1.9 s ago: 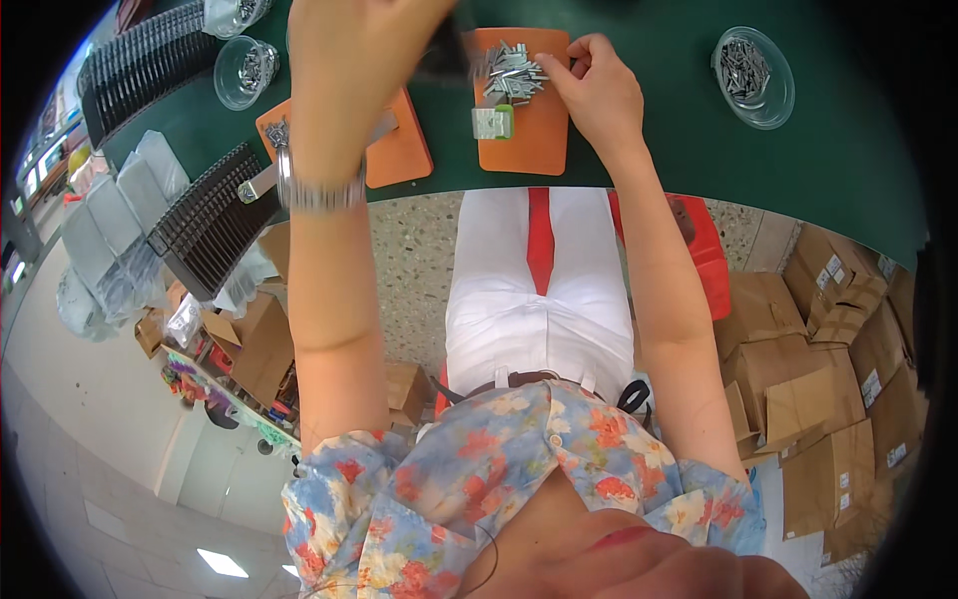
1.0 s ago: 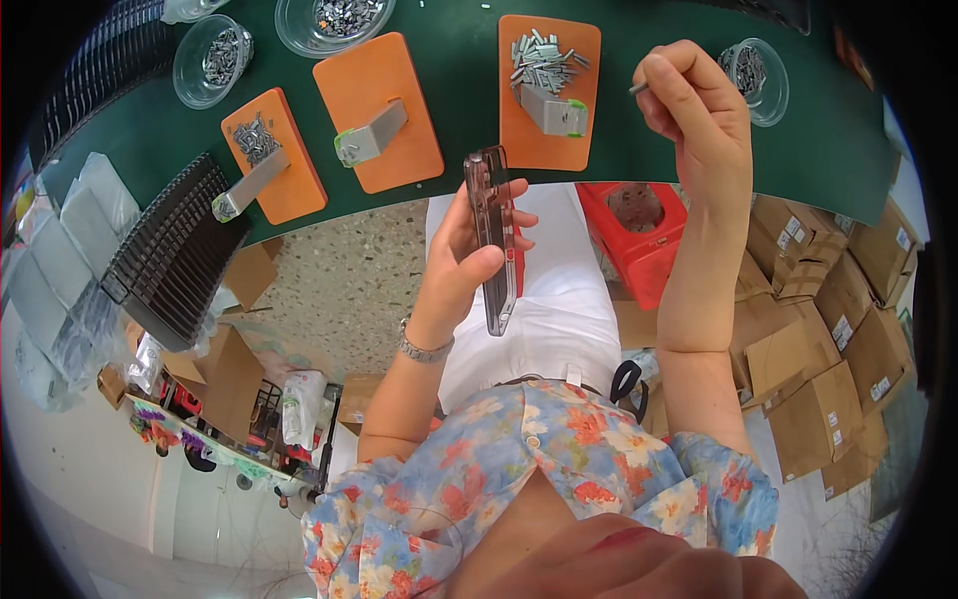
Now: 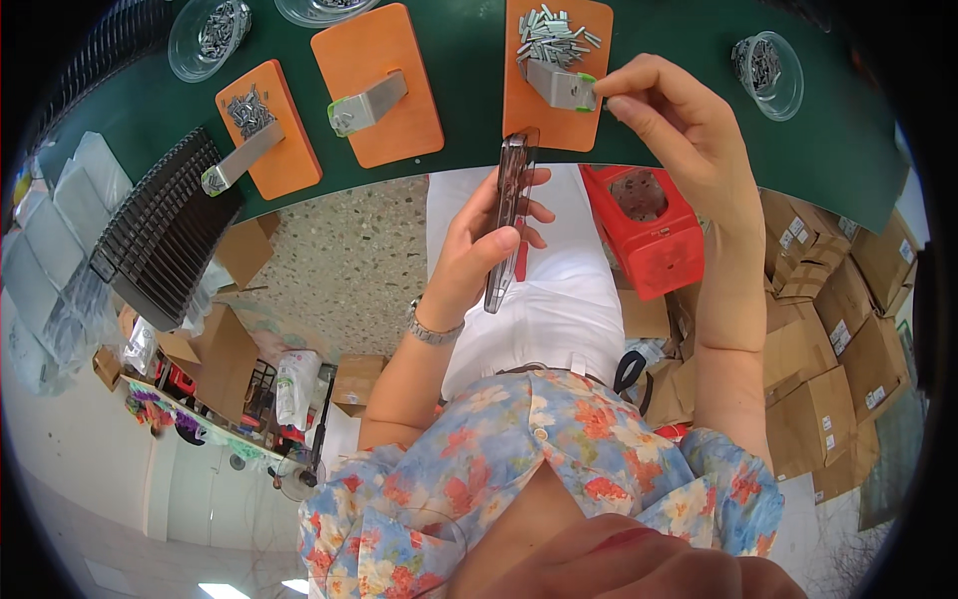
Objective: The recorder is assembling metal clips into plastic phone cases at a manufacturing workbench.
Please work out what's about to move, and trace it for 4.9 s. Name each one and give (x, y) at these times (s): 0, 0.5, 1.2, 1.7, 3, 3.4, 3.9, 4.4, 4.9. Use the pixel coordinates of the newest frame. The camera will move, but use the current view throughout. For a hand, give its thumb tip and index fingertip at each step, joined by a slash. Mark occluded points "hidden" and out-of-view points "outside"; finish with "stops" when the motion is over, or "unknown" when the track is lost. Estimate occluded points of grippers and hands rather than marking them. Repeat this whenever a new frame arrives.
clear phone case with dark back: (510, 219) (520, 219) (611, 236) (563, 114) (621, 165) (528, 200) (463, 159) (450, 134) (452, 120)
small metal clip: (600, 97) (600, 74) hidden hidden hidden hidden hidden hidden hidden
left hand: (511, 229)/(523, 156) (514, 239)/(539, 160) (589, 222)/(648, 216) (619, 171)/(579, 131) (620, 167)/(615, 145) (489, 188)/(519, 165) (508, 218)/(434, 143) (475, 173)/(444, 118) (481, 158)/(448, 107)
right hand: (618, 102)/(609, 99) (619, 94)/(625, 79) (675, 129)/(639, 168) outside/(564, 33) (631, 49)/(634, 71) (534, 132)/(552, 143) (537, 60)/(520, 33) (522, 61)/(514, 49) (467, 45)/(476, 36)

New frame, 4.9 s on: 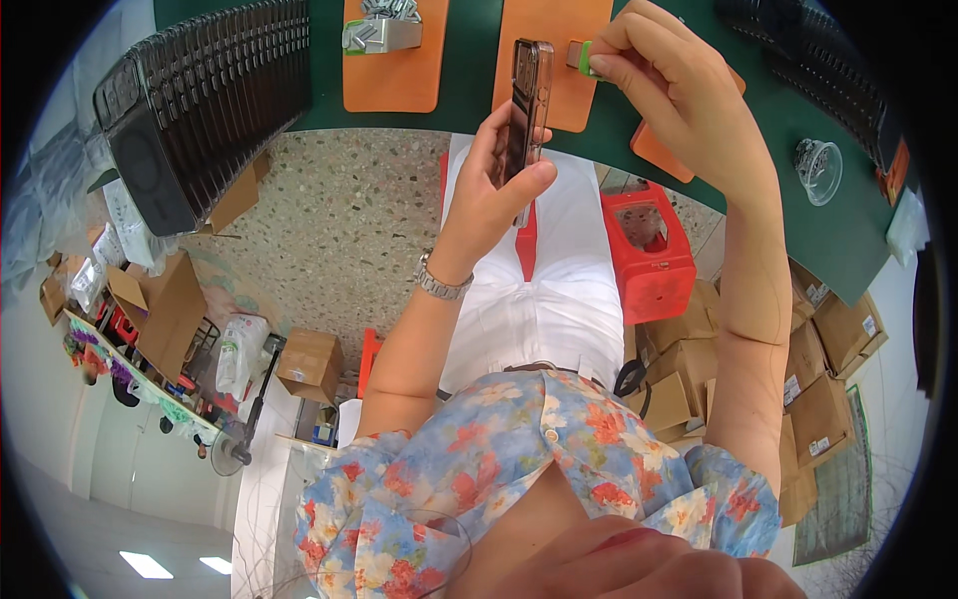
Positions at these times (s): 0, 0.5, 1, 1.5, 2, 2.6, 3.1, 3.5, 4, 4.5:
clear phone case with dark back: (525, 123) (528, 115) (550, 105) (556, 107) (544, 105) (388, 136) (408, 98) (409, 101) (404, 79) (421, 73)
left hand: (550, 169)/(519, 110) (546, 160)/(524, 100) (581, 155)/(542, 94) (582, 155)/(551, 101) (570, 203)/(509, 84) (435, 184)/(397, 114) (439, 146)/(413, 89) (444, 146)/(410, 90) (450, 128)/(426, 75) (459, 123)/(443, 70)
right hand: (609, 66)/(621, 62) (599, 61)/(635, 60) (586, 27)/(600, 46) (583, 39)/(597, 56) (609, 13)/(601, 0) (478, 59)/(466, 45) (431, 13)/(458, 5) (423, 22)/(443, 4) (428, 12)/(447, 11) (428, 4)/(428, 5)

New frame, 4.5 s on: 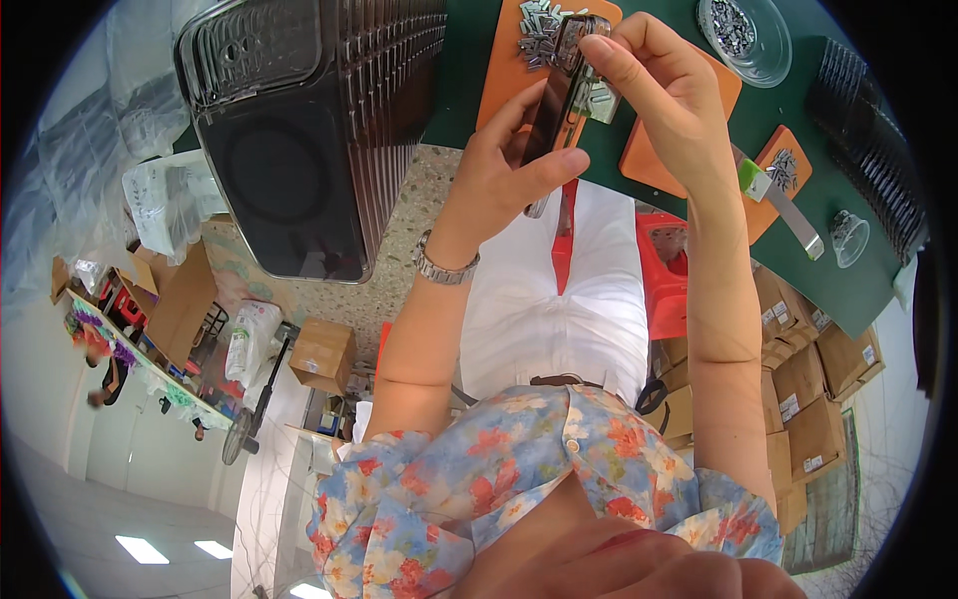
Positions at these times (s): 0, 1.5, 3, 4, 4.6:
clear phone case with dark back: (561, 102) (511, 52) (476, 101) (523, 84) (527, 86)
left hand: (586, 161)/(556, 92) (523, 76)/(526, 57) (498, 162)/(487, 95) (548, 145)/(528, 82) (551, 140)/(538, 86)
right hand: (610, 46)/(599, 42) outside/(531, 12) (577, 82)/(569, 79) (568, 58)/(562, 58) (559, 55)/(564, 73)

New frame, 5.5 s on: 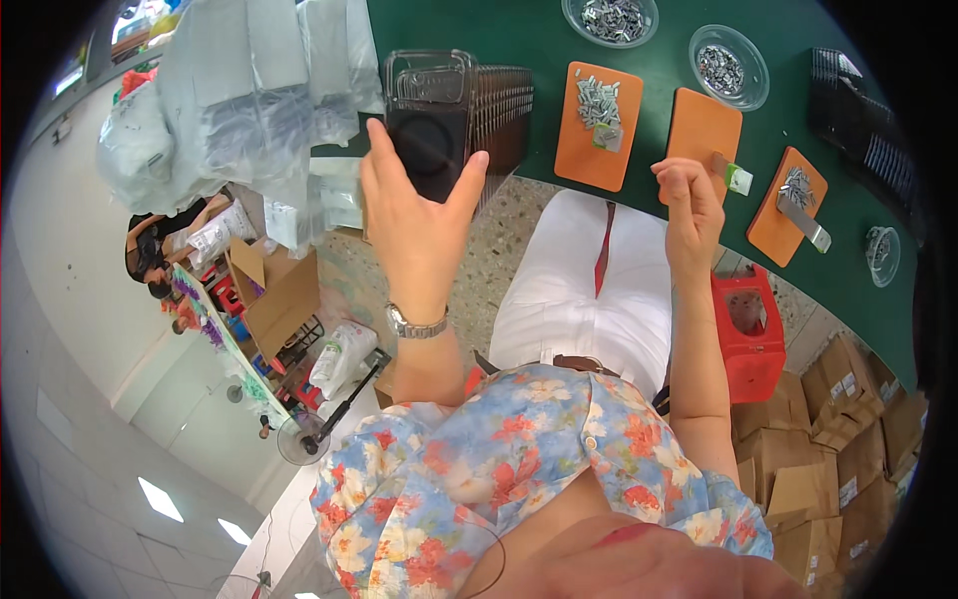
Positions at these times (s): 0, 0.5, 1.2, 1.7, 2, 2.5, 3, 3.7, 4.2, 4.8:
clear phone case with dark back: (427, 127) (445, 137) stops
clear bowl of metal clips: hidden outside outside outside outside outside outside (680, 8) (680, 8) hidden
left hand: (482, 166)/(371, 120) (486, 166)/(380, 127) (423, 118)/(396, 106) (470, 127)/(451, 118) (459, 146)/(464, 147) (460, 199)/(483, 184) (473, 193)/(491, 181) (523, 244)/(535, 248) (568, 229)/(572, 234) (571, 213)/(572, 220)
right hand: (673, 172)/(662, 176) (641, 185)/(642, 190) outside outside outside outside/(758, 22) (708, 11)/(706, 0) (750, 91)/(748, 88) (768, 115)/(777, 101) (824, 156)/(832, 153)

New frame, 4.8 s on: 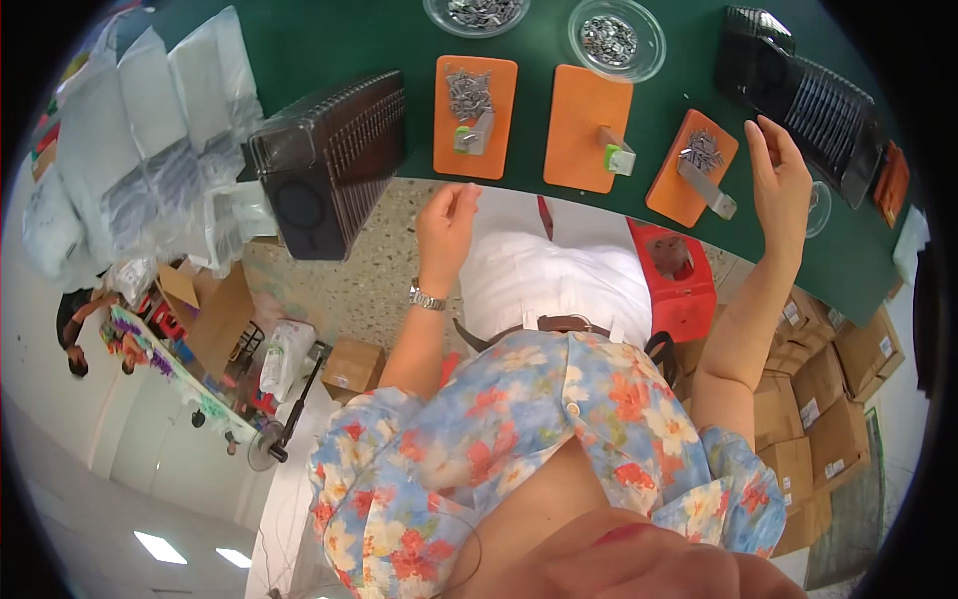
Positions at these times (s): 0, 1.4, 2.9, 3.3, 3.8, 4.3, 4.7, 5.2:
clear phone case with dark back: hidden (527, 218) (471, 147) (477, 149) (486, 150) (491, 144) (498, 134) (474, 158)
left hand: (473, 192)/(475, 196) (492, 231)/(553, 193) (493, 178)/(491, 140) (490, 175)/(486, 135) (514, 187)/(496, 131) (524, 177)/(505, 131) (522, 174)/(496, 123) (499, 196)/(475, 147)
right hand: (748, 123)/(758, 118) (602, 213)/(510, 203) (518, 118)/(526, 108) (482, 129)/(500, 122) (491, 115)/(504, 119) (501, 96)/(522, 108) (529, 78)/(530, 85) (482, 50)/(498, 41)

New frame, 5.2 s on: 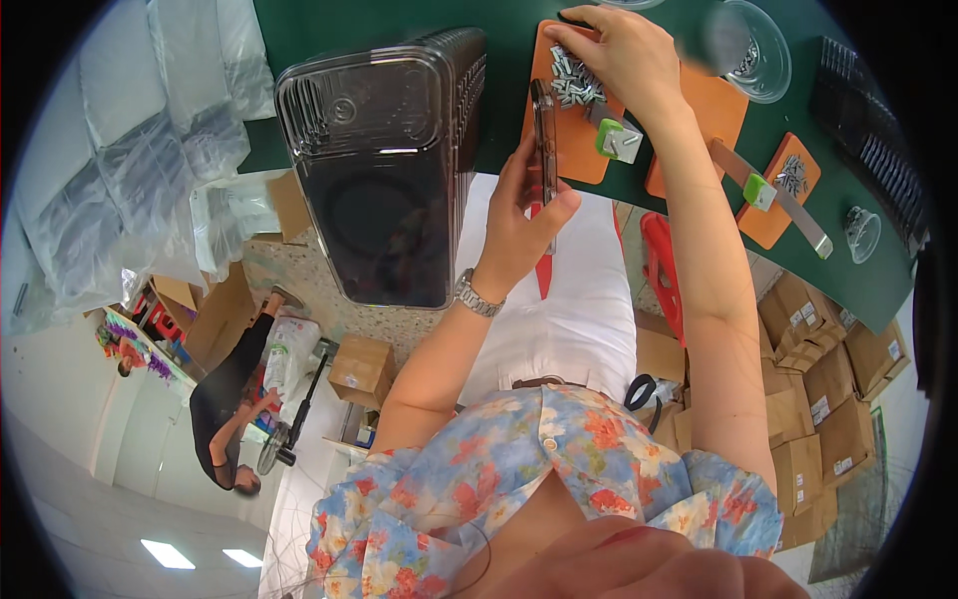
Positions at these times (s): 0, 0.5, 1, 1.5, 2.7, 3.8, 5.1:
clear phone case with dark back: (543, 153) (553, 154) (550, 154) (553, 149) (597, 135) (604, 178) (617, 215)
left hand: (576, 201)/(541, 139) (585, 201)/(550, 137) (580, 199)/(544, 136) (582, 193)/(545, 127) (623, 178)/(583, 117) (627, 230)/(600, 132) (639, 222)/(619, 180)
right hand: (563, 28)/(579, 21) (661, 107)/(668, 109) (598, 128)/(625, 114) (601, 112)/(615, 110) (622, 87)/(620, 97) (636, 160)/(626, 172) (733, 116)/(722, 104)

